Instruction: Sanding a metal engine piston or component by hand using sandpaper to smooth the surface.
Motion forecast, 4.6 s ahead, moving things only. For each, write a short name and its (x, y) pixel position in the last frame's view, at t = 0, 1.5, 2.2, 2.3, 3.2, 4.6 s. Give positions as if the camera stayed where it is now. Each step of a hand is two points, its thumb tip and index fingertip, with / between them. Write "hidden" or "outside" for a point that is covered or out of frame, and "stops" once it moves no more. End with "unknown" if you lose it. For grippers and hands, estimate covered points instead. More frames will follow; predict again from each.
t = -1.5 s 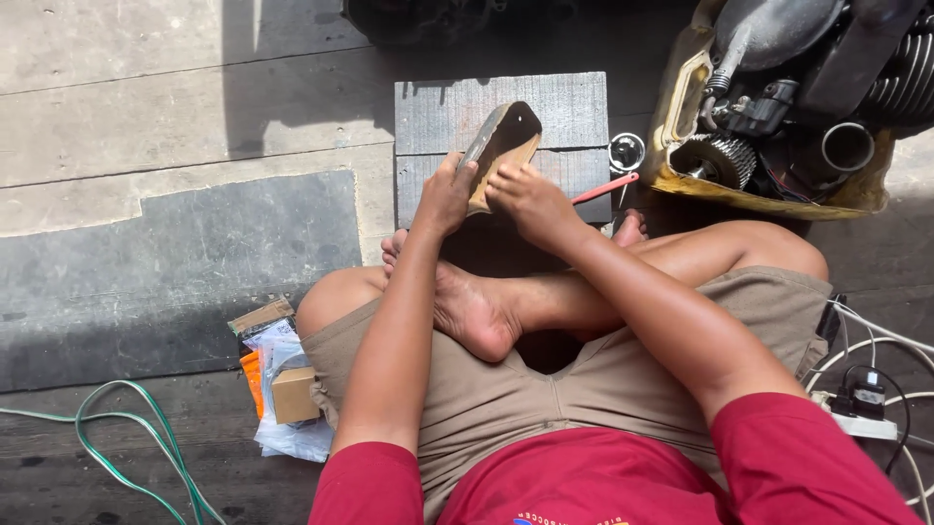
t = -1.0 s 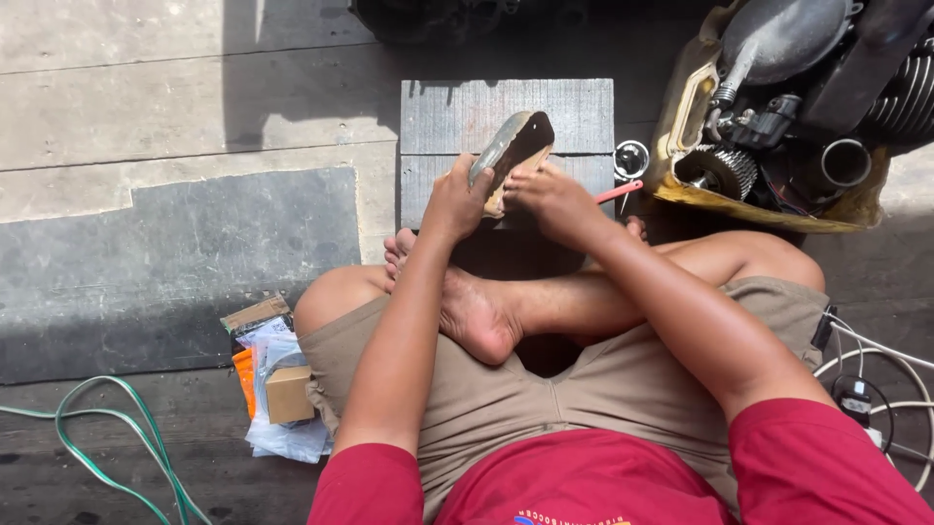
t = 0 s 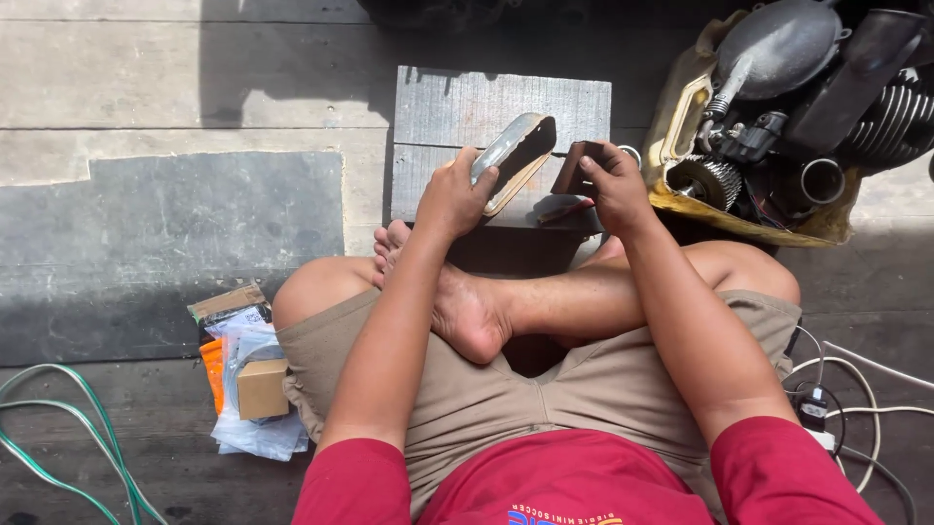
folded reddish-brown sandpaper: (578, 169) hidden hidden hidden (540, 173) (537, 191)
right hand: (586, 160)/(578, 152) (527, 201)/(519, 201) (520, 214)/(511, 216) (518, 218)/(509, 217) (549, 183)/(536, 177) (543, 192)/(534, 184)

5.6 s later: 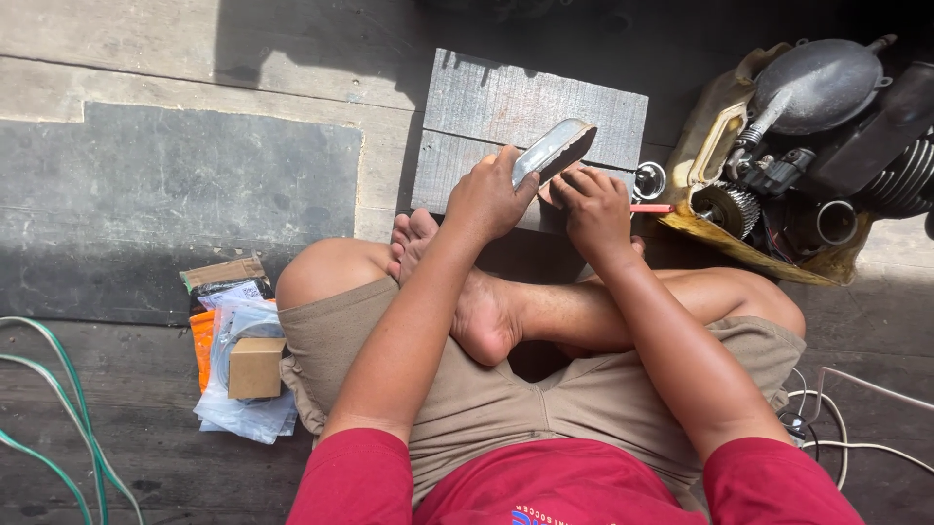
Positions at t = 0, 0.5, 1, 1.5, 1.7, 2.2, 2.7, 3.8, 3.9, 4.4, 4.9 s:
folded reddish-brown sandpaper: (552, 191) (549, 194) (539, 206) (549, 188) (560, 184) (556, 184) (550, 190) stops
right hand: (564, 197)/(552, 179) (570, 195)/(554, 177) (552, 210)/(538, 204) (563, 200)/(552, 180) (571, 195)/(560, 176) (567, 195)/(557, 183) (559, 196)/(546, 185) (555, 204)/(542, 196) (558, 202)/(544, 192) (563, 196)/(550, 186) (571, 205)/(554, 184)

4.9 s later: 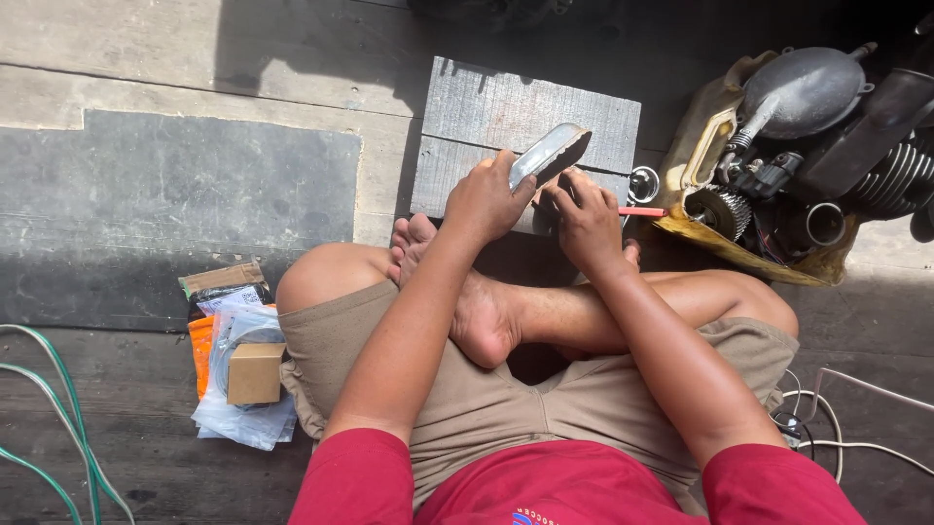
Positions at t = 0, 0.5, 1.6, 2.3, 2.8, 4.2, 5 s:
right hand: (564, 209)/(547, 188) (564, 210)/(552, 182) (564, 199)/(554, 180) (565, 202)/(552, 184) (558, 208)/(543, 191) (548, 198)/(548, 183) (544, 206)/(532, 194)

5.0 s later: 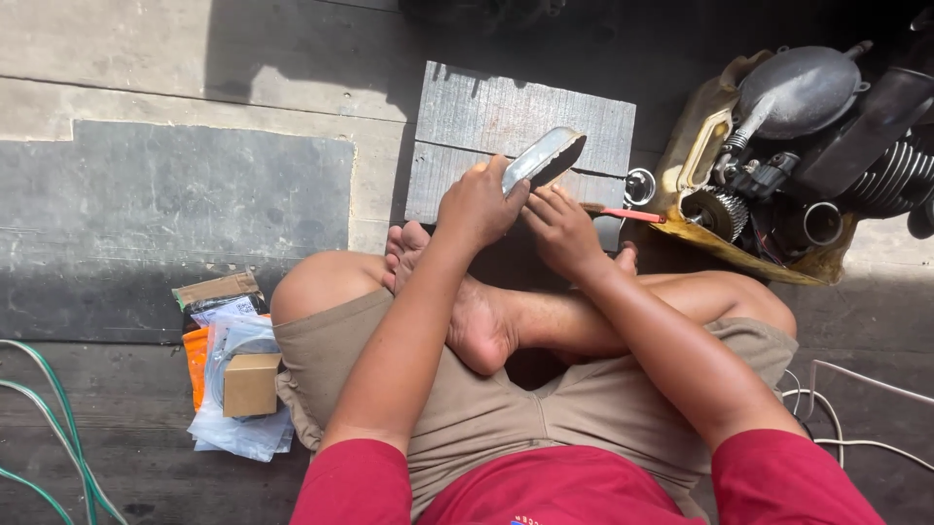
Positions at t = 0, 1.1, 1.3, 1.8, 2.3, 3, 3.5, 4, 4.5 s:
metal engine valve cover: (543, 163) (542, 157) (542, 157) (540, 161) (541, 160) (538, 164) (521, 157) (527, 156) (528, 153)
left hand: (523, 181)/(504, 175) (519, 182)/(502, 179) (520, 181)/(503, 178) (522, 180)/(503, 178) (520, 179)/(503, 177) (519, 181)/(502, 178) (482, 167)/(480, 168) (469, 185)/(479, 172) (476, 183)/(485, 177)
right hand: (538, 205)/(526, 194) (540, 214)/(522, 199) (544, 213)/(525, 197) (550, 205)/(535, 188) (535, 213)/(519, 198) (542, 212)/(522, 193) (535, 181)/(524, 164) (519, 203)/(500, 170) (487, 222)/(487, 184)

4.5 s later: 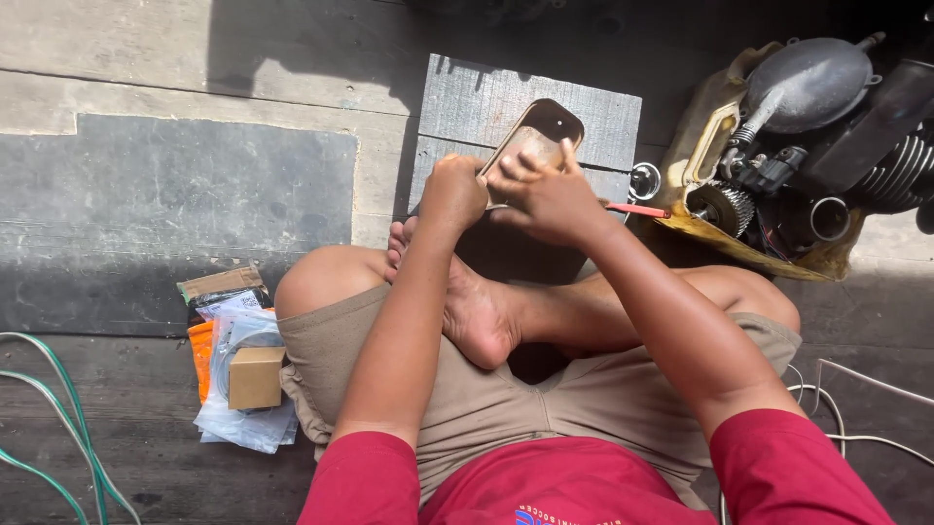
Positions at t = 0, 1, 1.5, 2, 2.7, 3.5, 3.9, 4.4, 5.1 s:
right hand: (489, 218)/(489, 180) (493, 233)/(494, 180) (492, 248)/(497, 179) (487, 243)/(496, 173) (501, 227)/(506, 166) (492, 230)/(501, 175) (489, 230)/(502, 182) (497, 226)/(509, 175) (495, 227)/(503, 174)

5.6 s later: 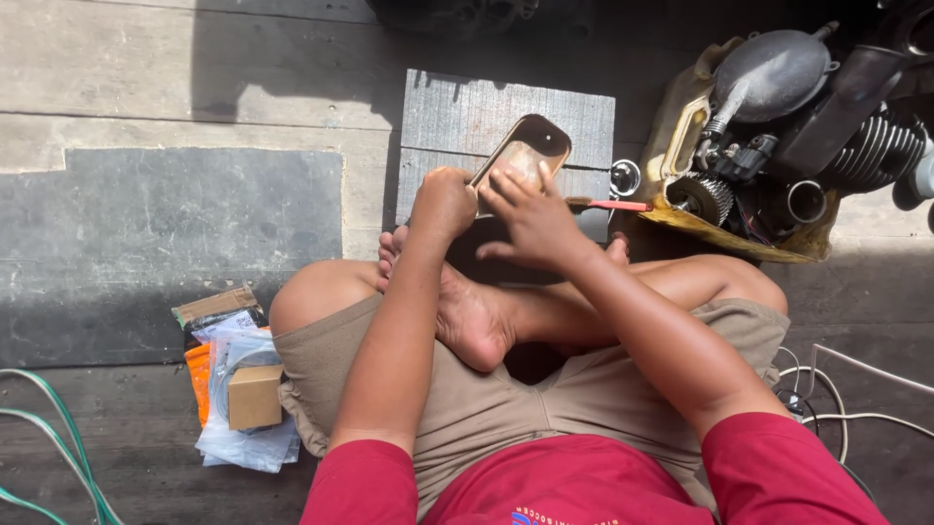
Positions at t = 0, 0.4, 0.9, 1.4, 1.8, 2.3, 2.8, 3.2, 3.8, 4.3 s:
metal engine valve cover: (521, 160) (518, 164) (518, 160) (515, 162) (517, 202) (520, 196) (516, 197) (516, 191) (520, 187) (518, 168)
folded reddish-brown sandpaper: (509, 171) (517, 168) (508, 174) (514, 173) (507, 202) (503, 189) (501, 191) (499, 197) (507, 178) hidden
left hand: (462, 191)/(472, 184) (462, 191)/(473, 184) (467, 188)/(474, 190) (467, 182)/(466, 174) (472, 199)/(473, 189) (474, 200)/(476, 199) (471, 200)/(476, 197) (468, 200)/(476, 196) (469, 201)/(473, 200) (493, 188)/(494, 168)
right hand: (476, 245)/(487, 182) (480, 242)/(496, 174) (474, 243)/(487, 188) (509, 240)/(510, 206) (543, 222)/(534, 204) (481, 264)/(494, 204) (481, 271)/(489, 204) (473, 271)/(487, 206) (469, 255)/(493, 193) (482, 195)/(501, 155)

